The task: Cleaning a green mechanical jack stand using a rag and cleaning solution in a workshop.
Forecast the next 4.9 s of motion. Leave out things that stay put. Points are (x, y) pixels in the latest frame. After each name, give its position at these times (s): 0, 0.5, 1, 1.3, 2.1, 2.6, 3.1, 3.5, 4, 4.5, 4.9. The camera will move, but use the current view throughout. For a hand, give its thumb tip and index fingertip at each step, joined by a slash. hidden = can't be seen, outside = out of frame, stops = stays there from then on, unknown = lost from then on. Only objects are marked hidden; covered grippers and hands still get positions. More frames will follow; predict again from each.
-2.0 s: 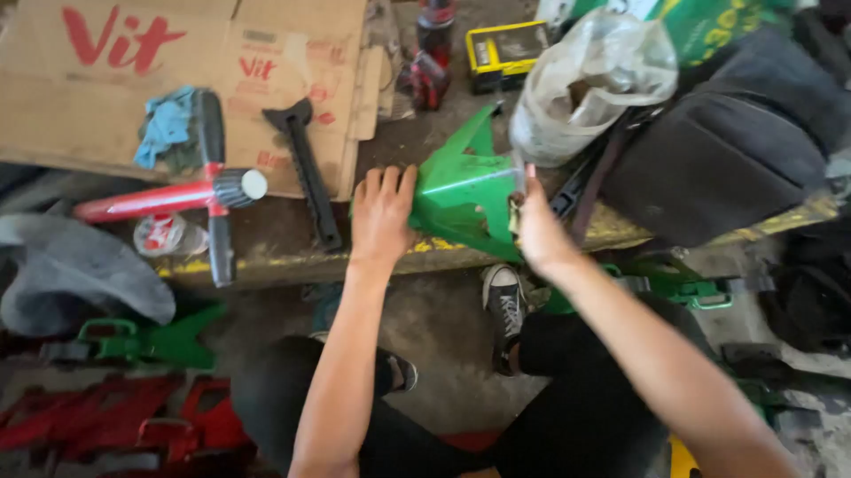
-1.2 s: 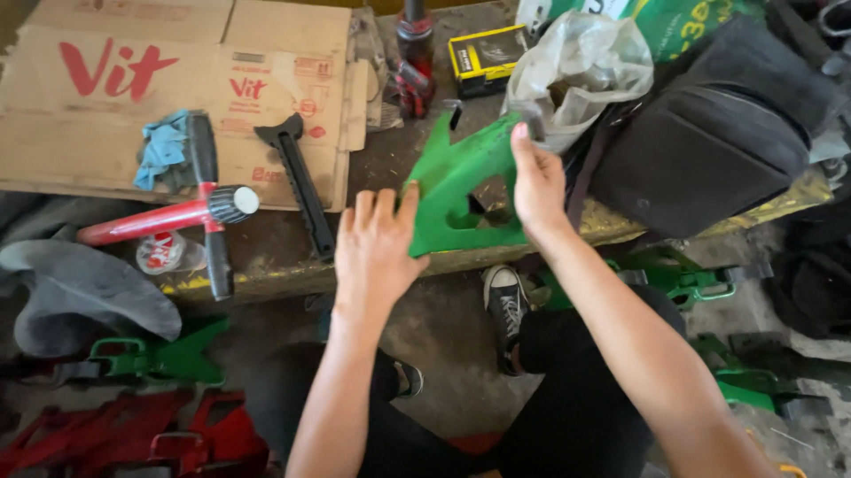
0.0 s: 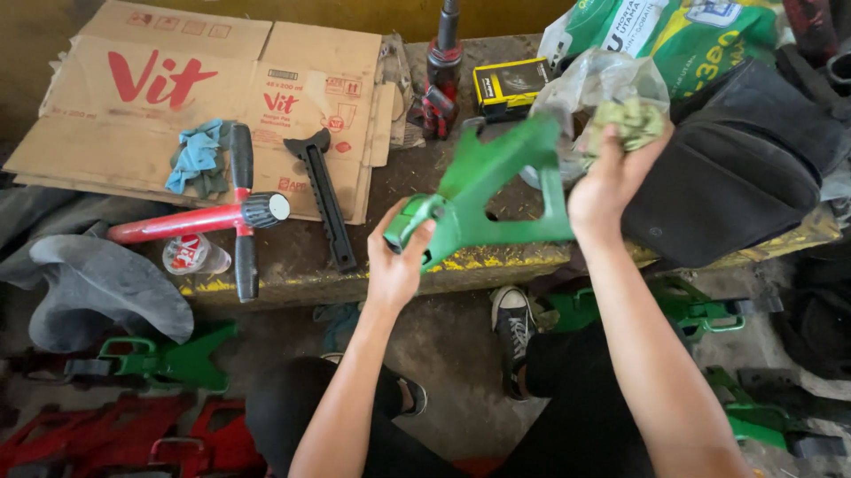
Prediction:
green jack stand base: (485, 193) (510, 206) (511, 206) (468, 211) (445, 245) (411, 227) (394, 219) (377, 215) (391, 212) (365, 196) (368, 198)
yellow-green rag: (628, 125) (587, 134) (584, 136) (543, 140) (414, 125) (417, 146) (443, 102) (391, 217) (458, 124) (443, 162) (473, 191)
left hand: (432, 224)/(421, 200) (468, 242)/(452, 203) (466, 265)/(449, 220) (444, 272)/(417, 228) (499, 315)/(457, 254) (448, 280)/(400, 236) (426, 267)/(370, 222) (406, 272)/(359, 229) (408, 261)/(367, 232) (348, 239)/(323, 224) (357, 240)/(330, 221)
right hand: (612, 126)/(633, 110) (600, 140)/(589, 108) (605, 127)/(576, 149) (552, 127)/(555, 161) (418, 123)/(429, 127) (407, 159)/(406, 147) (431, 101)/(433, 95) (407, 247)/(379, 220) (467, 140)/(458, 110) (457, 196)/(436, 146) (488, 215)/(480, 203)

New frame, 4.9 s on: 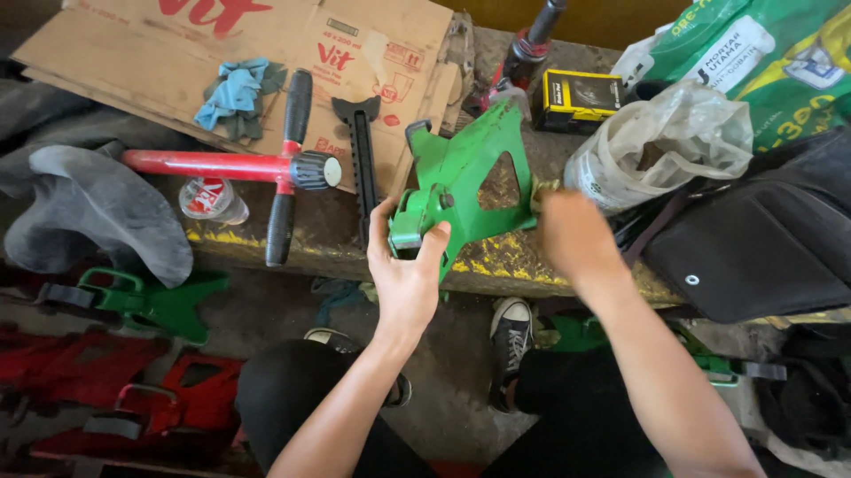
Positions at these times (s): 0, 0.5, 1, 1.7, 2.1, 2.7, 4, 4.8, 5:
green jack stand base: (463, 183) (454, 179) (437, 181) (438, 181) (440, 179) (451, 180) (487, 201) (496, 199) (509, 202)
yellow-green rag: (544, 197) (549, 190) (530, 192) (484, 202) (501, 180) (568, 175) (556, 140) (572, 131) (586, 129)
left hand: (442, 226)/(412, 198) (437, 228)/(400, 199) (414, 223)/(385, 201) (426, 226)/(396, 197) (423, 225)/(394, 198) (442, 230)/(407, 198) (484, 260)/(461, 204) (469, 253)/(453, 202) (478, 263)/(464, 206)
right hand: (555, 224)/(547, 210) (540, 208)/(546, 188) (515, 210)/(523, 193) (482, 220)/(473, 197) (513, 194)/(507, 167) (589, 168)/(587, 134) (549, 134)/(546, 131) (566, 128)/(559, 116) (574, 132)/(571, 132)

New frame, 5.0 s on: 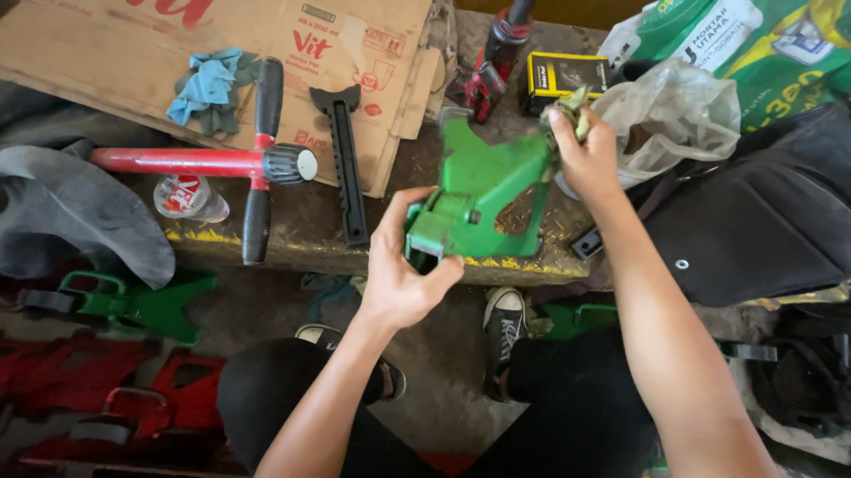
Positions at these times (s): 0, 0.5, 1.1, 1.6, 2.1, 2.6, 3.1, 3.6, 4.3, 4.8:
green jack stand base: (485, 193) (490, 194) (477, 198) (479, 222) (493, 223) (482, 218) (488, 216) (526, 192) (542, 179) (536, 192)
yellow-green rag: (569, 114) (575, 141) (592, 108) (464, 191) (447, 130) (474, 118) (518, 193) (549, 183) (547, 183) (545, 192)
left hand: (456, 256)/(440, 198) (446, 251)/(434, 195) (461, 273)/(438, 210) (500, 304)/(461, 235) (530, 318)/(492, 246) (531, 309)/(487, 236) (541, 292)/(489, 224) (574, 237)/(512, 187) (551, 229)/(517, 191) (549, 239)/(517, 198)
right hand: (556, 117)/(554, 117) (578, 115)/(552, 111) (587, 97)/(581, 86) (461, 209)/(443, 194) (442, 142)/(428, 119) (477, 115)/(458, 107) (525, 187)/(488, 175) (561, 183)/(546, 167) (580, 179)/(543, 167) (567, 200)/(558, 194)

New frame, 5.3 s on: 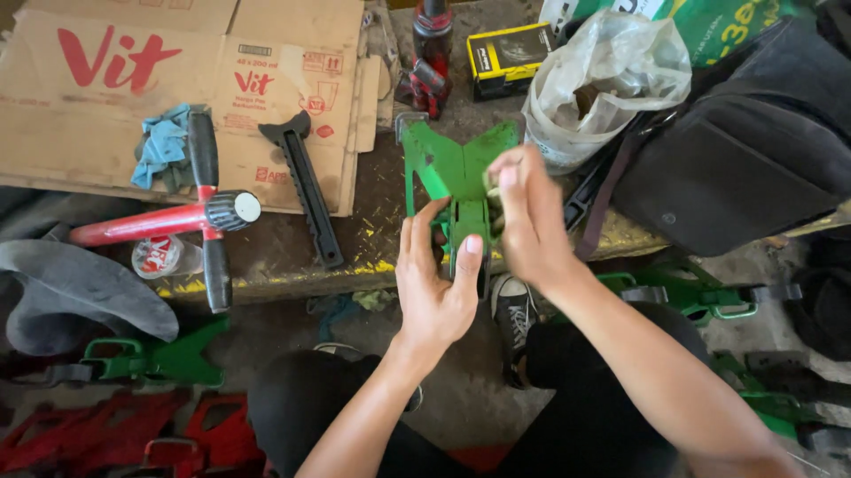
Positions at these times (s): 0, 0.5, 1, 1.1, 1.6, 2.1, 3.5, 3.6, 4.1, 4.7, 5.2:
green jack stand base: (457, 189) (463, 186) (421, 205) (419, 217) (430, 244) (449, 221) (461, 196) (453, 191) (451, 195) (470, 185) (467, 202)
yellow-green rag: (496, 206) (506, 240) (476, 175) (489, 174) (403, 229) (404, 230) (429, 230) (421, 222) (422, 219) (436, 209) (445, 265)
left hand: (479, 237)/(444, 197) (491, 240)/(447, 198) (462, 213)/(415, 188) (457, 212)/(412, 181) (399, 221)/(408, 182) (412, 216)/(438, 211) (398, 212)/(439, 210) (421, 215)/(445, 232) (427, 211)/(446, 201) (418, 209)/(445, 201) (439, 257)/(458, 248)
right hand: (508, 168)/(503, 180) (509, 238)/(490, 173) (469, 193)/(477, 181) (483, 177)/(493, 147) (393, 237)/(386, 201) (416, 246)/(409, 226) (404, 273)/(411, 201) (401, 257)/(418, 207) (421, 228)/(423, 201) (429, 216)/(432, 202) (425, 220)/(430, 206)

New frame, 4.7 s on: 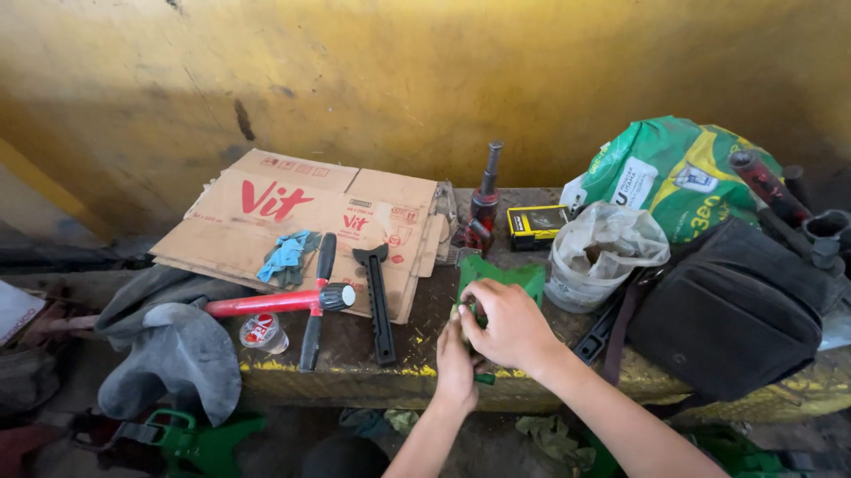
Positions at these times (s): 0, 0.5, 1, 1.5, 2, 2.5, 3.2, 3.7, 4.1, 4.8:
yellow-green rag: (468, 319) (472, 365) (477, 371) (468, 362) (450, 354) (452, 323) (451, 336) (483, 367) hidden hidden
left hand: (454, 316)/(475, 315) (467, 358)/(483, 350) (446, 357)/(461, 347) (447, 356)/(454, 338) (435, 351)/(459, 329) (449, 331)/(463, 319) (477, 345)/(461, 325) (495, 364)/(481, 331) (519, 368)/(488, 334) (526, 367)/(513, 348)
right hand: (464, 311)/(466, 303) (461, 313)/(465, 305) (459, 319)/(463, 311) (460, 320)/(464, 313) (471, 337)/(454, 308) (481, 353)/(460, 324) (468, 348)/(467, 330) (470, 341)/(469, 323) (457, 336)/(465, 317) (461, 334)/(467, 318)

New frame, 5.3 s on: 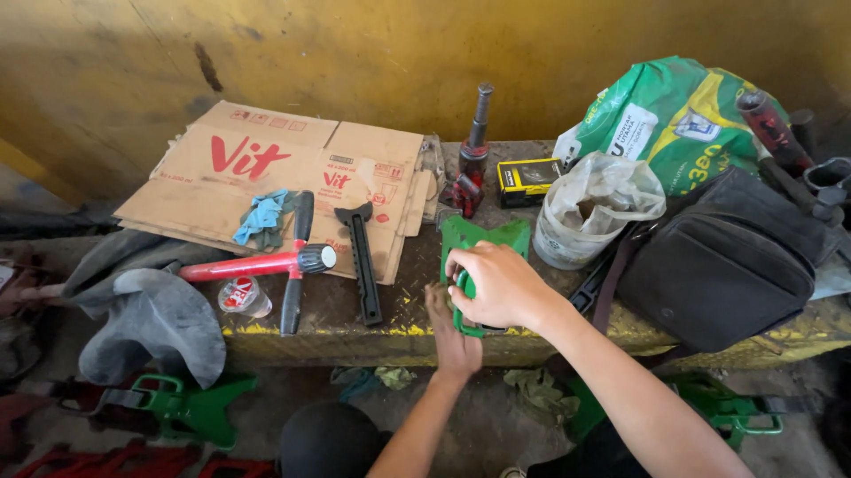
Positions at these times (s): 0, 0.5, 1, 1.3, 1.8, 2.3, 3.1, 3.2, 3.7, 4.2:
yellow-green rag: (437, 295) (449, 274) (454, 262) (505, 235) (496, 259) (514, 255) (510, 317) (512, 314) (536, 298) (528, 266)
left hand: (469, 310)/(452, 281) (427, 268)/(454, 252) (451, 276)/(413, 251) (490, 295)/(462, 257) (486, 295)/(459, 257) (484, 295)/(459, 257) (483, 290)/(460, 254) (483, 290)/(457, 255) (487, 303)/(461, 261) (486, 309)/(461, 266)
right hand: (455, 293)/(456, 279) (456, 313)/(436, 244) (464, 289)/(452, 260) (505, 236)/(500, 229) (503, 268)/(487, 247) (517, 274)/(503, 257) (507, 321)/(515, 316) (512, 317)/(520, 312) (534, 310)/(529, 294) (528, 275)/(529, 256)

